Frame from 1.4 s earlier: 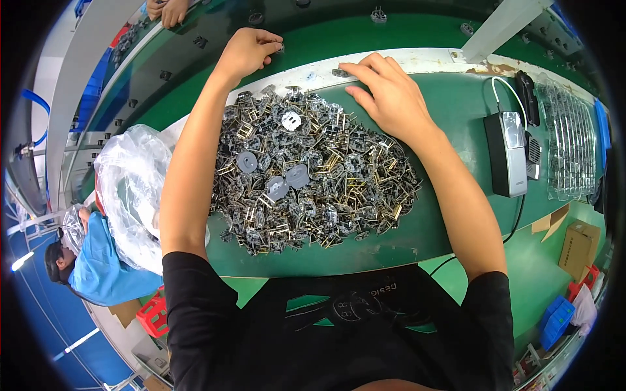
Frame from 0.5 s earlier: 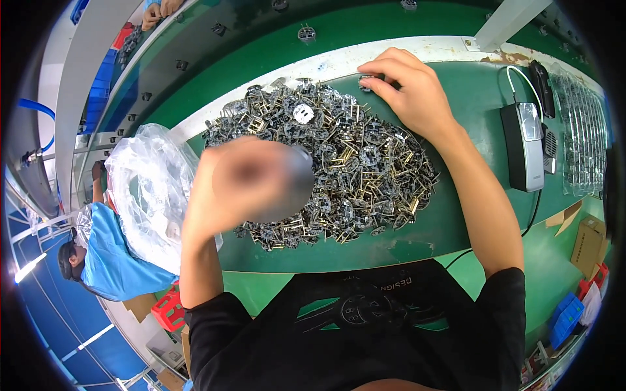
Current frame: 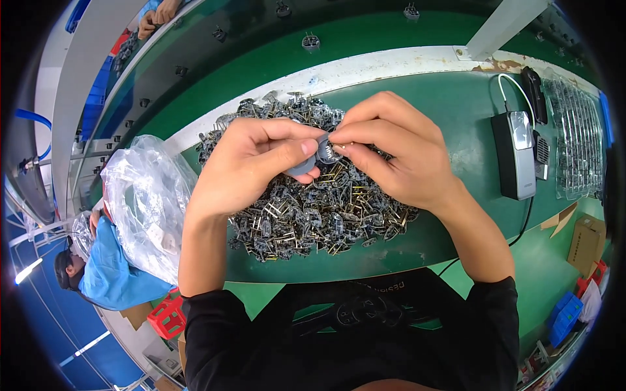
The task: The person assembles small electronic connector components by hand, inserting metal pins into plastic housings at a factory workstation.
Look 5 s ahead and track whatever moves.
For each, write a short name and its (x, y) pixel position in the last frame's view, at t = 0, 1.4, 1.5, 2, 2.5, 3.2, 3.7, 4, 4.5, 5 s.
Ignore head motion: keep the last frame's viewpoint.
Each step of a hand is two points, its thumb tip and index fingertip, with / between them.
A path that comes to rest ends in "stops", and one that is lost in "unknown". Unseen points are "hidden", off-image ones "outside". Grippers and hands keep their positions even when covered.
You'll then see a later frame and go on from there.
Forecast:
gray plastic housing: (326, 149) (312, 38) (317, 33) stops
gray plastic housing: (300, 166) hidden hidden (255, 92) (341, 99) (346, 104) (354, 125) (349, 124) (297, 54) (276, 44)
metal pin insert: (333, 148) (316, 37) (318, 31) stops
metal pin insert: hidden hidden hidden (326, 113) (376, 91) (387, 109) (360, 124) (355, 124) (298, 54) (277, 42)
left hand: (312, 141)/(323, 138) (268, 42)/(259, 49) (264, 40)/(256, 48) (272, 115)/(263, 69) (335, 121)/(343, 80) (348, 122)/(348, 85) (353, 142)/(354, 102) (353, 142)/(351, 101) (300, 52)/(299, 41) (265, 41)/(256, 37)
right hand: (345, 148)/(342, 139) (348, 128)/(351, 122) (350, 127)/(351, 121) (346, 128)/(340, 121) (374, 104)/(372, 91) (376, 107)/(379, 84) (363, 120)/(366, 107) (365, 120)/(367, 109) (394, 89)/(381, 76) (392, 124)/(378, 119)

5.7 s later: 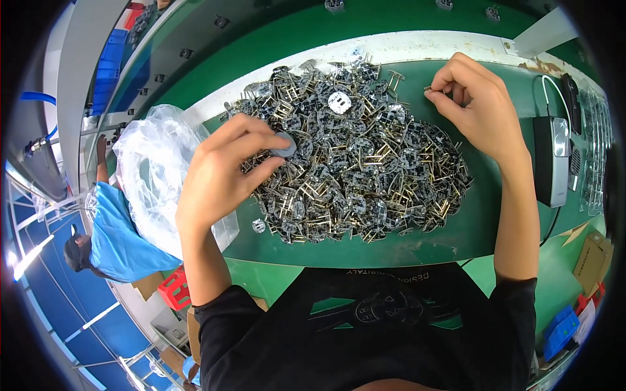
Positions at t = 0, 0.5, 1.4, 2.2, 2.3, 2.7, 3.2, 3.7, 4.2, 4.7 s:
gray plastic housing: (284, 146) (353, 107) (428, 111) (298, 67) (274, 63) (178, 60) stops
metal pin insert: (429, 90) (430, 113) (423, 103) (298, 64) (274, 60) (176, 59) stops
gray plastic housing: hidden hidden hidden hidden hidden hidden hidden (181, 147) (180, 196) (278, 190)
metal pin insert: hidden hidden hidden (413, 77) (414, 70) (425, 69) (438, 68) (448, 68) (394, 102) (289, 184)
left hand: (274, 161)/(284, 143) (320, 101)/(321, 103) (410, 100)/(420, 95) (299, 17)/(285, 9) (241, 51)/(232, 45) (178, 197)/(169, 189) (187, 145)/(179, 139) (187, 146)/(176, 146) (196, 204)/(174, 185) (300, 203)/(258, 183)
right hand: (440, 97)/(444, 89) (420, 127)/(424, 108) (427, 116)/(425, 98) (413, 85)/(403, 72) (423, 76)/(410, 66) (441, 59)/(429, 60) (442, 56)/(430, 55) (443, 59)/(432, 50) (389, 107)/(384, 86) (300, 183)/(278, 176)

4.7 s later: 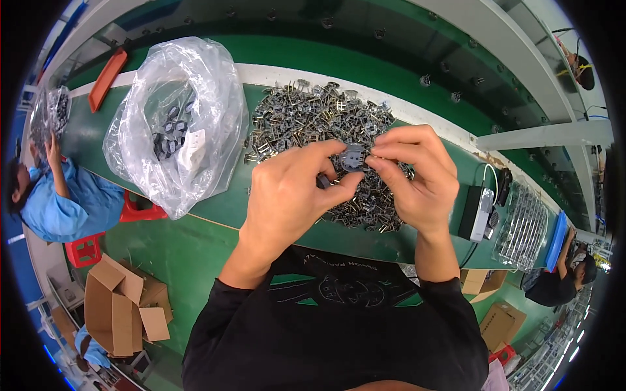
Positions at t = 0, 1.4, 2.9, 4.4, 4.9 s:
gray plastic housing: (352, 156) (361, 129) (422, 82) stops
metal pin insert: (370, 154) (363, 128) (422, 81) stops
gray plastic housing: (324, 181) (330, 148) (362, 142) (321, 44) (367, 57)
metal pin insert: hidden hidden (375, 148) (321, 45) (367, 56)
left hand: (347, 173)/(340, 147) (361, 125)/(356, 124) (379, 158)/(384, 124) (299, 33)/(291, 30) (207, 49)/(201, 47)
right hand: (372, 157)/(378, 147) (418, 163)/(416, 155) (394, 151)/(399, 139) (394, 167)/(393, 164) (417, 153)/(415, 145)

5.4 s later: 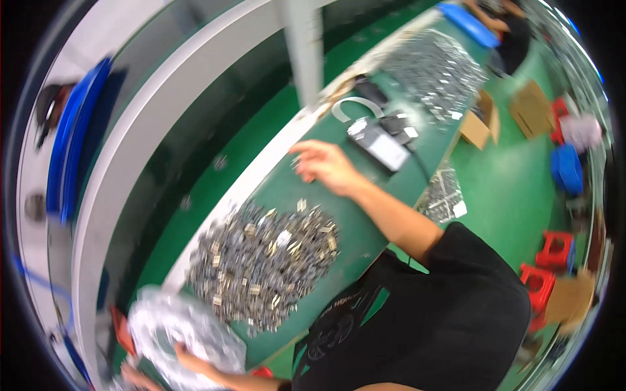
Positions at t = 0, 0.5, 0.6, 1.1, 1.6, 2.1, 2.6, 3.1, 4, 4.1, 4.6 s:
gray plastic housing: hidden (174, 331) (176, 326) (222, 299) (225, 288) (234, 284) (248, 266) (254, 256) (255, 250) (256, 243) (264, 254)
gray plastic housing: hidden (188, 339) (194, 335) (216, 303) (228, 294) (230, 290) (236, 275) (242, 266) (240, 262) (241, 259) (255, 265)
metal pin insert: (296, 162) (271, 215) (244, 261) (224, 294) (229, 279) (231, 284) (249, 267) (257, 255) (260, 254) stops
left hand: (183, 347)/(179, 343) (193, 332)/(177, 332) (199, 326)/(180, 325) (215, 297)/(217, 298) (234, 289)/(221, 290) (246, 287)/(232, 269) (255, 272)/(238, 256) (258, 263)/(241, 249) (261, 256)/(244, 240) (268, 252)/(248, 234) (279, 261)/(259, 239)
right hand: (297, 171)/(287, 158) (271, 220)/(263, 211) (250, 264)/(238, 257) (232, 289)/(220, 291) (238, 276)/(228, 275) (245, 278)/(237, 274) (254, 263)/(254, 255) (257, 254)/(260, 246) (257, 238)/(254, 237) (264, 233)/(259, 230) (273, 244)/(266, 240)

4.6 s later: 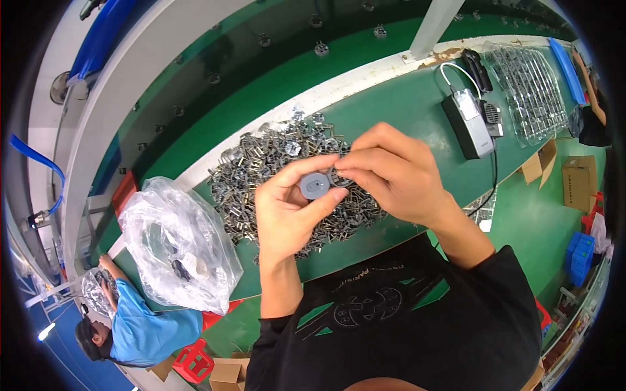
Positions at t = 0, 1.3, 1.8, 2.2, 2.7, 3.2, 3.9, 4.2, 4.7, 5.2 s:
gray plastic housing: (337, 177) (230, 99) (255, 82) stops
gray plastic housing: (314, 186) hidden (260, 120) (301, 133) (338, 137) (341, 133) (323, 143) (295, 118) (259, 88) (297, 63)
metal pin insert: (340, 174) (232, 99) (256, 81) stops
metal pin insert: hidden hidden hidden (360, 130) (349, 121) (358, 134) (328, 143) (297, 117) (261, 88) (298, 62)
metal pin insert: hidden hidden hidden hidden hidden hidden hidden hidden (348, 140) (372, 122)
left hand: (343, 193)/(332, 157) (221, 94)/(219, 99) (236, 129)/(237, 102) (286, 141)/(290, 120) (336, 157)/(334, 118) (343, 154)/(332, 118) (324, 157)/(317, 131) (295, 123)/(294, 110) (220, 98)/(219, 98) (141, 206)/(135, 205)
right hand: (350, 170)/(348, 161) (376, 161)/(375, 158) (393, 153)/(395, 150) (369, 129)/(362, 121) (350, 141)/(346, 130) (356, 140)/(359, 126) (339, 151)/(324, 133) (340, 151)/(326, 128) (357, 146)/(349, 139) (377, 122)/(362, 113)

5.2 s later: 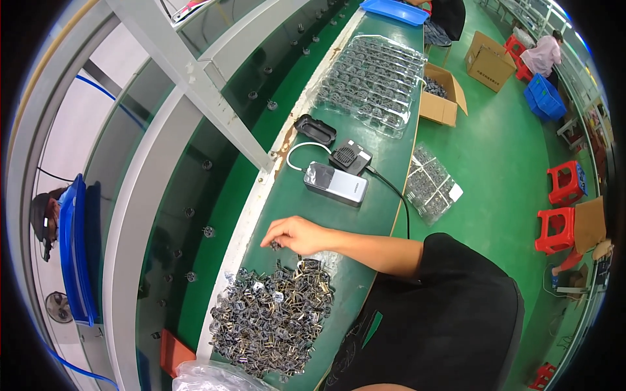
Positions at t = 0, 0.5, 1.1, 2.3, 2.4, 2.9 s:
gray plastic housing: hidden hidden (250, 322) (248, 313) (246, 310) hidden
metal pin insert: (276, 245) (278, 256) hidden (248, 306) hidden hidden
left hand: (186, 386)/(181, 387) outside (258, 313)/(239, 300) (261, 310)/(242, 290) (255, 306)/(239, 289) (202, 269)/(201, 261)
right hand: (279, 242)/(265, 246) (285, 252)/(276, 254) (287, 249)/(279, 244) (255, 299)/(249, 298) (254, 300)/(249, 298) (266, 264)/(257, 258)

